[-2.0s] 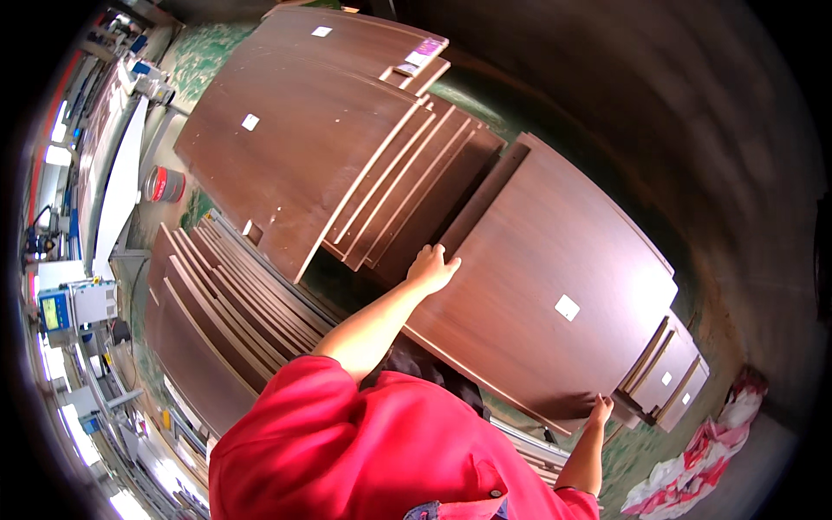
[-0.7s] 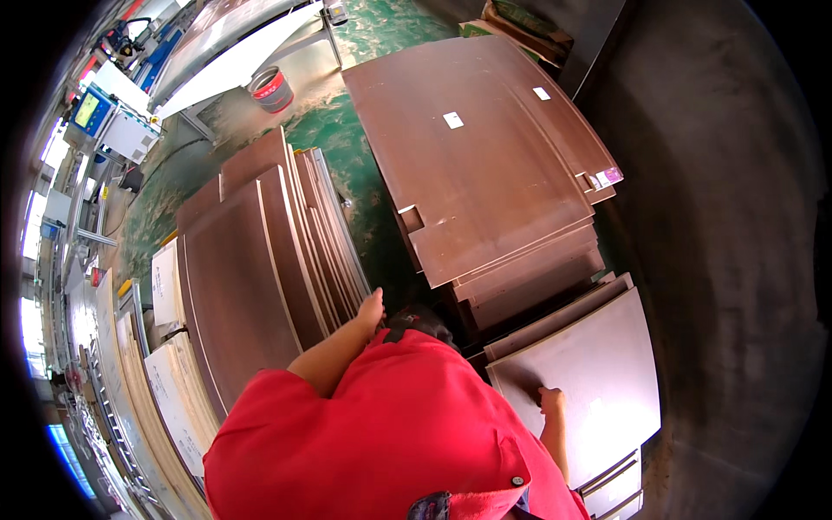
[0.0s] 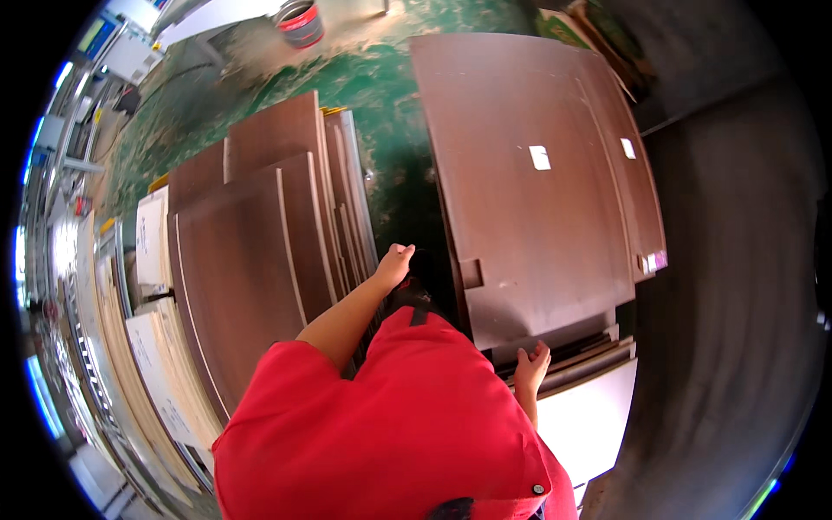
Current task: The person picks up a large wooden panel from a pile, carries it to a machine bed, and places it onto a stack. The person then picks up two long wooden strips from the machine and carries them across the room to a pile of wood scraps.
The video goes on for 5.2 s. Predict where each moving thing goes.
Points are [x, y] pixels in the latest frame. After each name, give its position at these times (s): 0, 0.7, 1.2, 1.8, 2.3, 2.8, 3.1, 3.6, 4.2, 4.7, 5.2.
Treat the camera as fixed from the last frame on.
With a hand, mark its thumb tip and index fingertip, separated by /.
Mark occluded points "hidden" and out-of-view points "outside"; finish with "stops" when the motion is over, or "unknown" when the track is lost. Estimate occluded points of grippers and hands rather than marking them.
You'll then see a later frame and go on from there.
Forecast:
left hand: [411, 247]/[405, 254] [384, 252]/[374, 250] [404, 192]/[395, 194] [384, 143]/[377, 147] [380, 67]/[372, 80] [349, 35]/[342, 44] outside outside outside outside outside
right hand: [522, 352]/[539, 342] [502, 326]/[519, 307] [501, 335]/[516, 325] [511, 312]/[521, 309] [460, 139]/[482, 135] [469, 119]/[482, 128] [470, 51]/[480, 58] outside outside outside outside

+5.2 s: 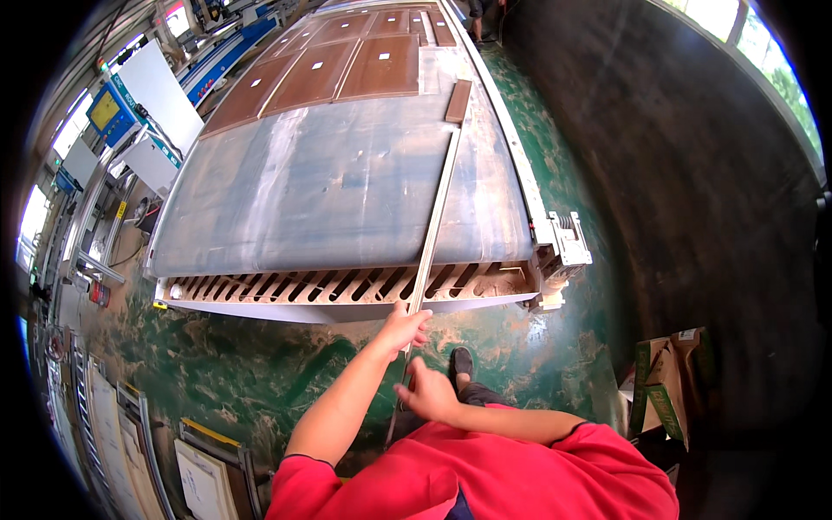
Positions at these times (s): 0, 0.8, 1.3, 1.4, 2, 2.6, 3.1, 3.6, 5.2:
long thin wooden strip: [437, 218] [366, 337] [315, 375] [294, 378] [167, 400] [111, 364] [111, 334] [90, 310] [65, 343]
long wooden strip with wide brown end: [430, 253] [377, 327] [334, 362] [314, 365] [180, 387] [120, 357] [112, 321] [101, 308] [68, 341]
left hand: [429, 312]/[418, 313] [324, 454]/[312, 454] [281, 499]/[268, 492] [275, 498]/[262, 491] [213, 487]/[206, 485] [163, 459]/[162, 462] [131, 399]/[130, 405] [101, 354]/[100, 362] [63, 362]/[62, 368]
right hand: [401, 385]/[415, 372] [430, 244]/[422, 251] [398, 241]/[393, 249] [381, 236]/[375, 245] [187, 258]/[187, 267] [119, 283]/[122, 291] [117, 257]/[118, 263] [118, 240]/[119, 245] [86, 323]/[86, 325]

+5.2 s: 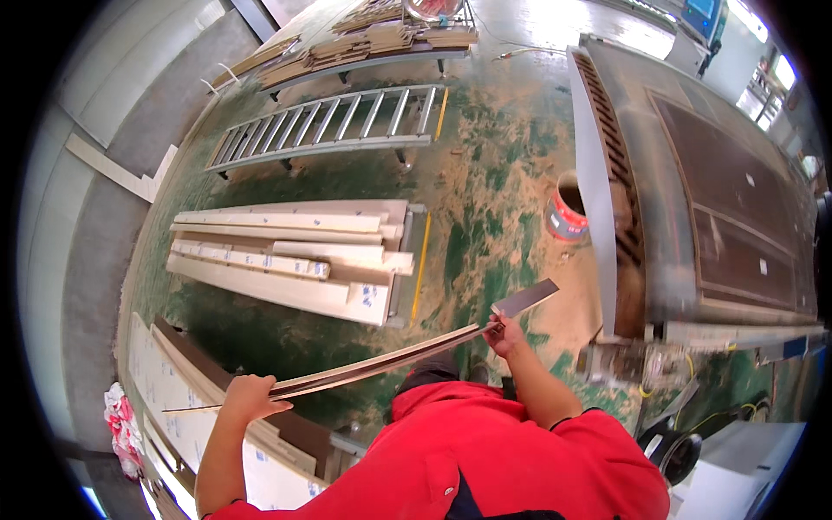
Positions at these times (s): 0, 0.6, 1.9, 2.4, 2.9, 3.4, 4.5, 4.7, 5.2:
long thin wooden strip: [377, 361] [442, 145] [508, 22] [511, 11] outside outside outside outside outside
long wooden strip with wide brown end: [397, 364] [451, 149] [511, 22] [512, 11] outside outside outside outside outside
left hand: [289, 408]/[269, 396] [377, 132]/[361, 132] [482, 1]/[476, 1] outside outside outside outside outside outside
right hand: [503, 311]/[495, 317] [531, 153]/[522, 157] [557, 35]/[552, 35] [547, 15]/[544, 21] [560, 27]/[558, 31] outside outside outside outside

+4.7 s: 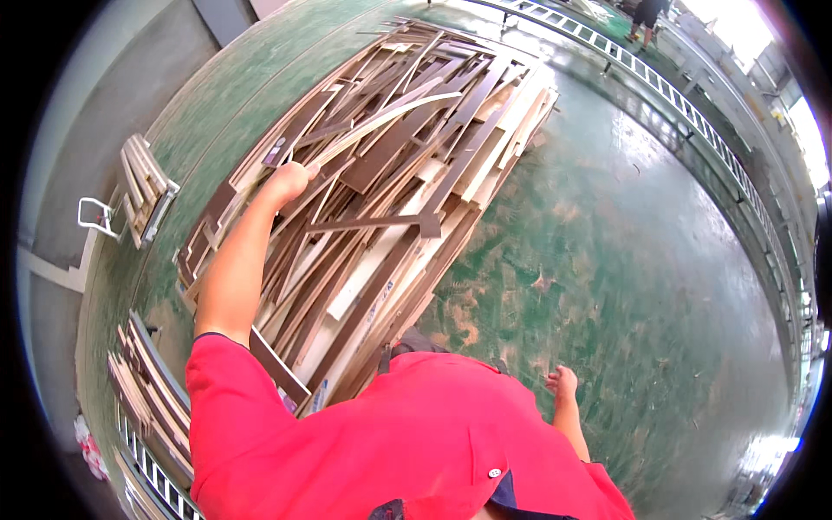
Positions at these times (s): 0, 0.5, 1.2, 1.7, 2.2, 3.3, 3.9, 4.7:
long thin wooden strip: [364, 130] [371, 137] [364, 149] hidden hidden hidden hidden hidden
long wooden strip with wide brown end: [338, 146] [355, 155] [351, 161] hidden hidden hidden hidden hidden
left hand: [318, 165]/[303, 180] [337, 178]/[324, 183] [327, 184]/[312, 174] [442, 306]/[438, 312] [572, 344]/[562, 357] [580, 515]/[581, 508] outside outside
right hand: [559, 366]/[556, 367] [535, 390]/[532, 391] [532, 388]/[531, 387] [509, 415]/[507, 413] [515, 462]/[511, 461] outside outside outside

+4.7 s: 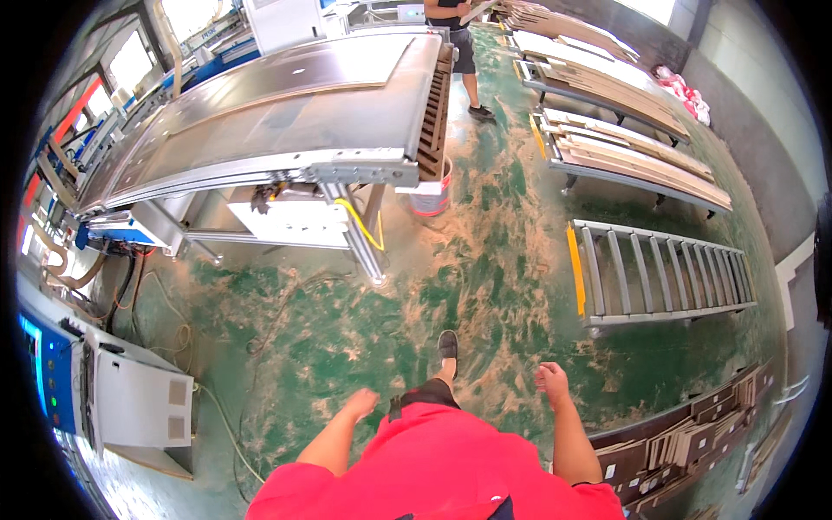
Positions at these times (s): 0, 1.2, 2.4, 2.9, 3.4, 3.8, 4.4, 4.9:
large dark brown wooden panel: [296, 78] [296, 78] [296, 78] [296, 78] [296, 78] [313, 105] [310, 117] [305, 116]
left hand: [381, 400]/[376, 399] [479, 131]/[480, 134] [447, 98]/[446, 101] [421, 76]/[414, 77] [389, 94]/[369, 92] [385, 98]/[365, 95] [380, 104]/[363, 101] [369, 98]/[363, 108]
right hand: [542, 368]/[539, 367] [522, 177]/[521, 180] [510, 160]/[512, 162] [502, 131]/[502, 134] [439, 65]/[435, 66] [408, 58]/[404, 56] [403, 63]/[399, 61] [397, 65]/[395, 62]

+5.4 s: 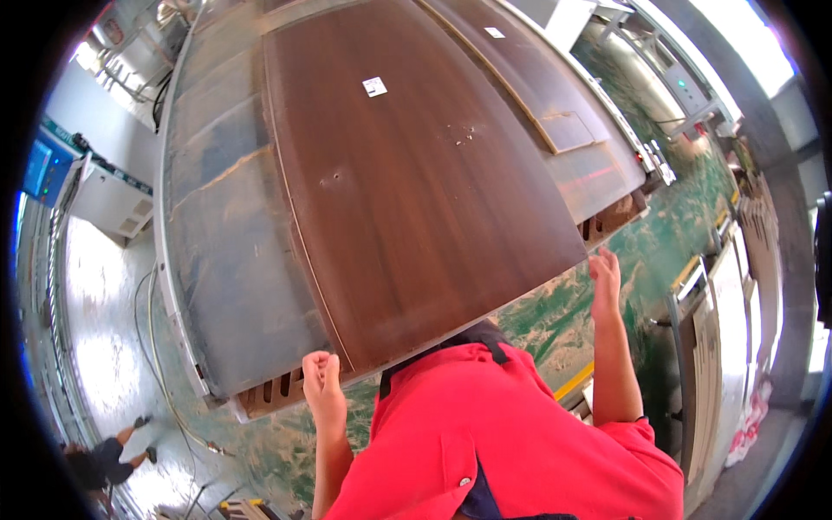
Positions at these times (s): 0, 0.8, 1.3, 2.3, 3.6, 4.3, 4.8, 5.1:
large dark brown wooden panel: [410, 175] [437, 207] [502, 320] [496, 311] [694, 245] [718, 215] [713, 185] [720, 174]
left hand: [332, 358]/[333, 360] [424, 396]/[427, 388] [379, 390]/[406, 385] [338, 303]/[360, 296] [658, 232]/[659, 229] [697, 165]/[693, 171] [702, 140]/[697, 144] [705, 125]/[700, 130]
right hand: [591, 261]/[596, 251] [516, 348]/[512, 346] [606, 448]/[598, 435] [561, 464]/[547, 461] [659, 437]/[664, 425] [720, 352]/[723, 345] [734, 295]/[735, 288] [743, 273]/[744, 266]

